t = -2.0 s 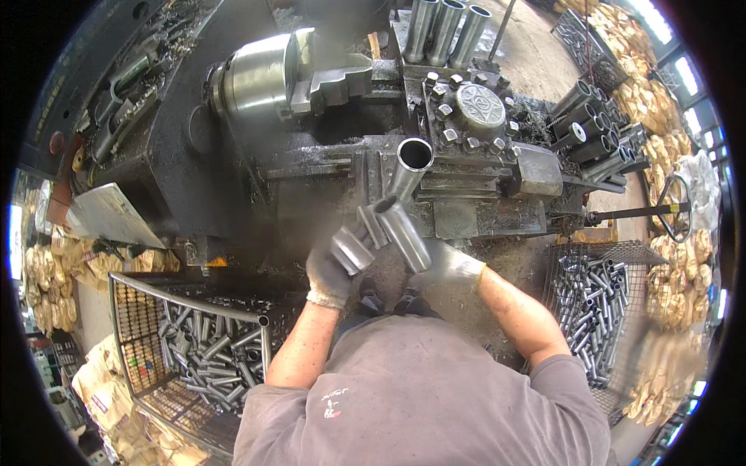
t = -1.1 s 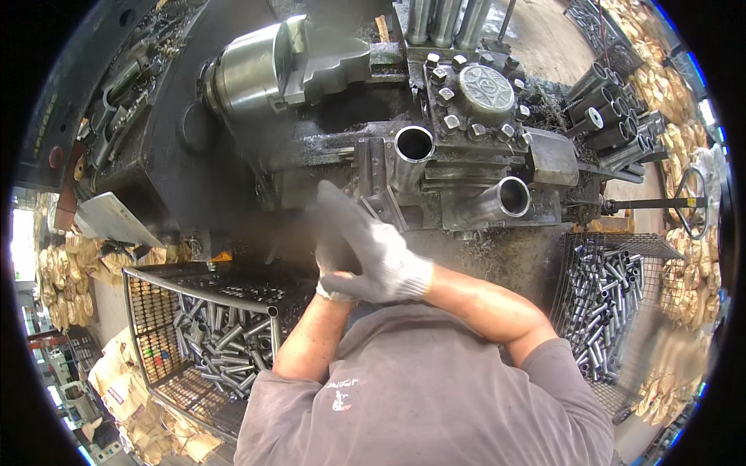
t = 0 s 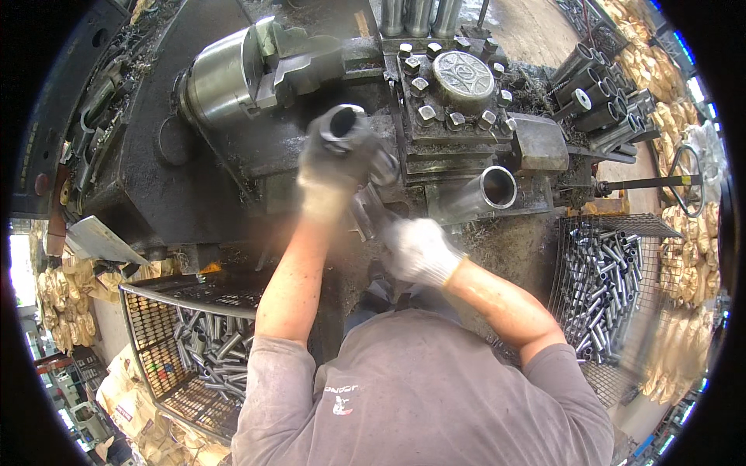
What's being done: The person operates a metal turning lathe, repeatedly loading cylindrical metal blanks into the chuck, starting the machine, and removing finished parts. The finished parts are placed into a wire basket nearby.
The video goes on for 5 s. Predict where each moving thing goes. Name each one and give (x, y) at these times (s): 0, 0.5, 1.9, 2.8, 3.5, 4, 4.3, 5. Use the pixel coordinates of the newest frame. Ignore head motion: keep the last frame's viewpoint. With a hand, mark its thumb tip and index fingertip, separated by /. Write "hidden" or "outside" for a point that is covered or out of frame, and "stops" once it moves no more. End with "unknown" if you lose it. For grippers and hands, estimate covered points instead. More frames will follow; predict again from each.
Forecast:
steel tube: (353, 137) (269, 244) (358, 60) (365, 54) (365, 54) (365, 54) (365, 54) hidden
steel tube: (481, 193) (481, 193) (481, 193) (481, 193) (481, 193) (481, 193) (475, 202) outside
hinged split metal sleeve: (373, 216) (368, 213) (332, 67) hidden hidden hidden hidden hidden
left hand: (369, 138)/(341, 115) (217, 229)/(254, 207) (230, 285)/(238, 280) (203, 279)/(214, 286) (82, 144)/(58, 137) (296, 255)/(290, 244) (364, 342)/(359, 339) (441, 431)/(442, 425)
right hand: (388, 249)/(378, 219) (367, 245)/(368, 203) (372, 81)/(366, 61) (450, 29)/(446, 13) (563, 186)/(566, 173) (522, 221)/(525, 204) (461, 215)/(469, 185) outside

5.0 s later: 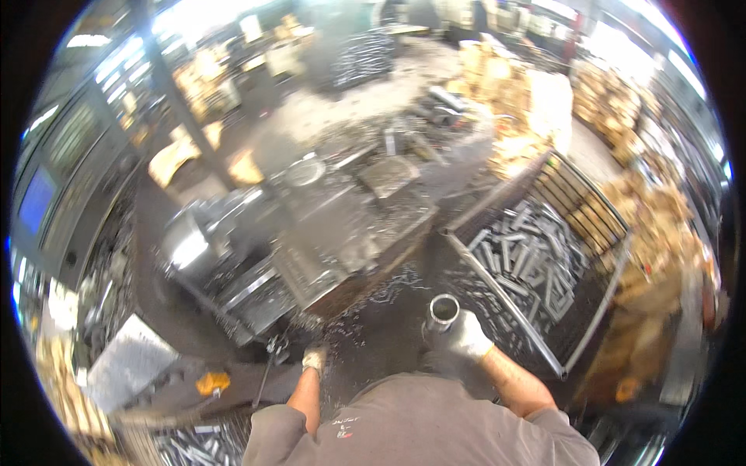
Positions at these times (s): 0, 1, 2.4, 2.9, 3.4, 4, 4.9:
steel tube: (441, 319) (350, 221) (350, 221) (350, 221) (350, 221) (350, 221) (316, 292)
steel tube: hidden (258, 186) (272, 167) (267, 163) (334, 252) (334, 272) hidden
split metal clamping sleeve: hidden hidden (280, 177) (287, 167) (347, 249) (314, 300) (313, 317)
left hand: (325, 345)/(325, 346) (236, 378)/(233, 372) (202, 230)/(183, 218) (247, 190)/(242, 175) (257, 197)/(241, 189) (297, 284)/(310, 276) (290, 287)/(316, 289)
right hand: (425, 330)/(433, 320) (357, 157)/(351, 151) (298, 174)/(292, 165) (307, 215)/(296, 190) (354, 293)/(364, 268) (371, 303)/(371, 284) (328, 288)/(314, 266)

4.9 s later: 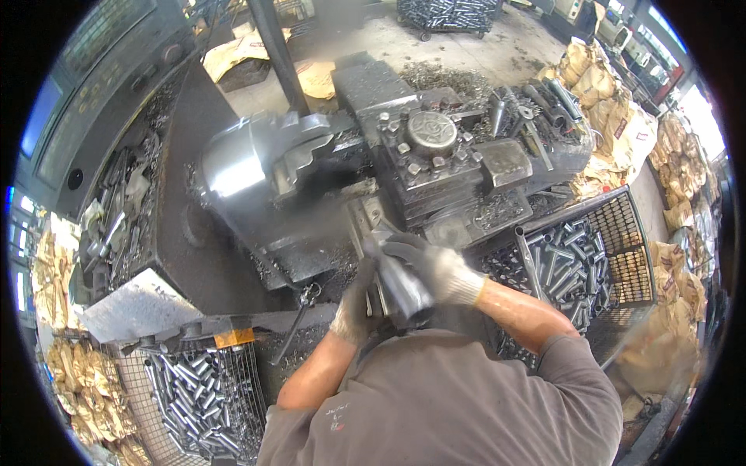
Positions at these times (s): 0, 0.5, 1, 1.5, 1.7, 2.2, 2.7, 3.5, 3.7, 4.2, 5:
steel tube: (399, 280) (350, 231) (339, 101) (339, 132) (351, 132) (340, 130) (341, 129) (341, 129) hidden hidden hidden
split metal clamping sleeve: (377, 297) (352, 233) (328, 109) hidden hidden hidden hidden hidden hidden hidden hidden
left hand: (360, 257)/(386, 262) (313, 233)/(334, 212) (383, 211)/(381, 207) (296, 296)/(296, 290) (245, 358)/(257, 345) (235, 352)/(242, 347) (205, 282)/(178, 273) (344, 326)/(336, 323) (397, 434)/(400, 435) (594, 415)/(592, 405) (597, 417)/(594, 415)
right hand: (405, 270)/(395, 239) (358, 264)/(364, 242) (371, 102)/(349, 84) (356, 150)/(348, 137) (369, 148)/(369, 134) (349, 141)/(342, 118) (420, 253)/(409, 237) (396, 304)/(383, 296) (367, 349)/(354, 345) outside outside

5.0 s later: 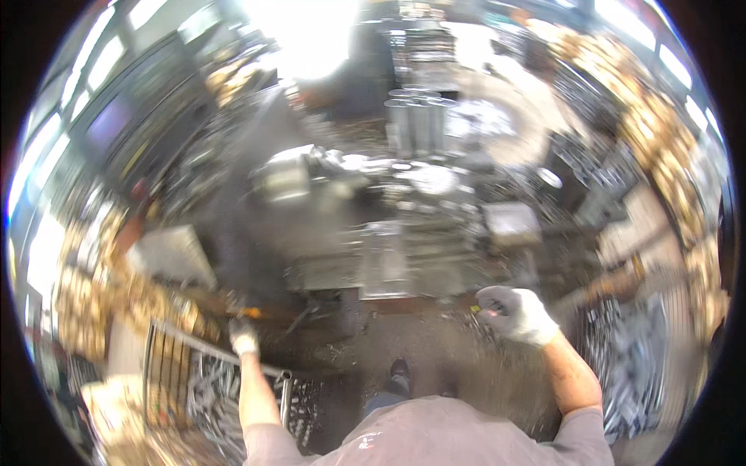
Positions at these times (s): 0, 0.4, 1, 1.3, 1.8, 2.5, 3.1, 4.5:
steel tube: (378, 169) (378, 169) (378, 169) (378, 169) (378, 169) (395, 163) (367, 270) (451, 253)
hinged split metal sleeve: hidden hidden hidden hidden hidden (387, 174) (384, 281) (366, 252)
left hand: (239, 314)/(243, 316) (278, 329)/(290, 330) (324, 373)/(330, 376) (324, 348)/(327, 348) (321, 347)/(316, 347) (313, 175)/(296, 153) (372, 260)/(383, 262) (327, 227)/(351, 221)
right hand: (485, 315)/(483, 299) (412, 195)/(402, 184) (399, 141)/(401, 142) (397, 91)/(399, 85) (393, 162)/(383, 155) (411, 180)/(411, 167) (395, 302)/(401, 271) (442, 116)/(450, 110)

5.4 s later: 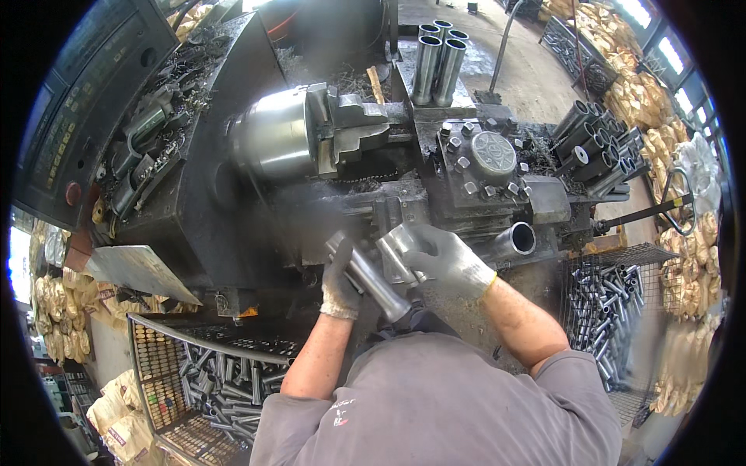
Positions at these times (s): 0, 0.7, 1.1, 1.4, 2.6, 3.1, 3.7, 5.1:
steel tube: (506, 243) (506, 243) (506, 243) (506, 243) (506, 243) (506, 243) (502, 249) outside
steel tube: (371, 280) (421, 93) (402, 131) (394, 130) (402, 115) (402, 122) (402, 122) hidden
hinged split metal sleeve: (400, 253) (396, 98) (385, 133) hidden hidden hidden hidden hidden
left hand: (342, 240)/(364, 239) (374, 180)/(370, 178) (326, 304)/(323, 299) (321, 293)/(320, 291) (228, 326)/(235, 326) (110, 163)/(88, 142) (351, 375)/(347, 375) (554, 458)/(559, 448)
right hand: (400, 269)/(403, 246) (460, 105)/(446, 77) (420, 152)/(414, 136) (413, 151)/(398, 136) (415, 123)/(412, 95) (565, 229)/(564, 217) (502, 260)/(504, 227) outside

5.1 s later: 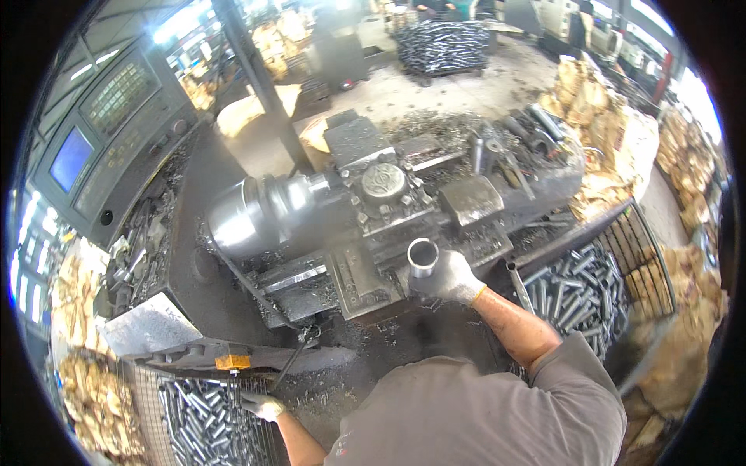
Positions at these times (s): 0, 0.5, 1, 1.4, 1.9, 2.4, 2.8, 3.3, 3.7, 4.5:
steel tube: (319, 184) (319, 184) (319, 184) (311, 194) (335, 180) (336, 155) (383, 286) (372, 287) (380, 306) (411, 312)
split metal clamping sleeve: hidden hidden hidden hidden (328, 188) (334, 153) (376, 278) (367, 284) (375, 305) (405, 306)
left hand: (243, 395)/(241, 399) (229, 389)/(236, 385) (250, 265)/(240, 255) (248, 201)/(235, 186) (253, 225)/(228, 201) (287, 206)/(270, 179) (329, 213)/(326, 206) (352, 304)/(353, 272) (348, 305)/(353, 298) (290, 202)/(285, 191)
right hand: (409, 279)/(420, 267) (450, 232)/(438, 215) (361, 158)/(353, 148) (330, 204)/(327, 193) (366, 185)/(369, 172) (367, 195)/(369, 151) (383, 324)/(405, 293) (382, 319)/(398, 280) (386, 334)/(395, 293) (412, 345)/(425, 311)

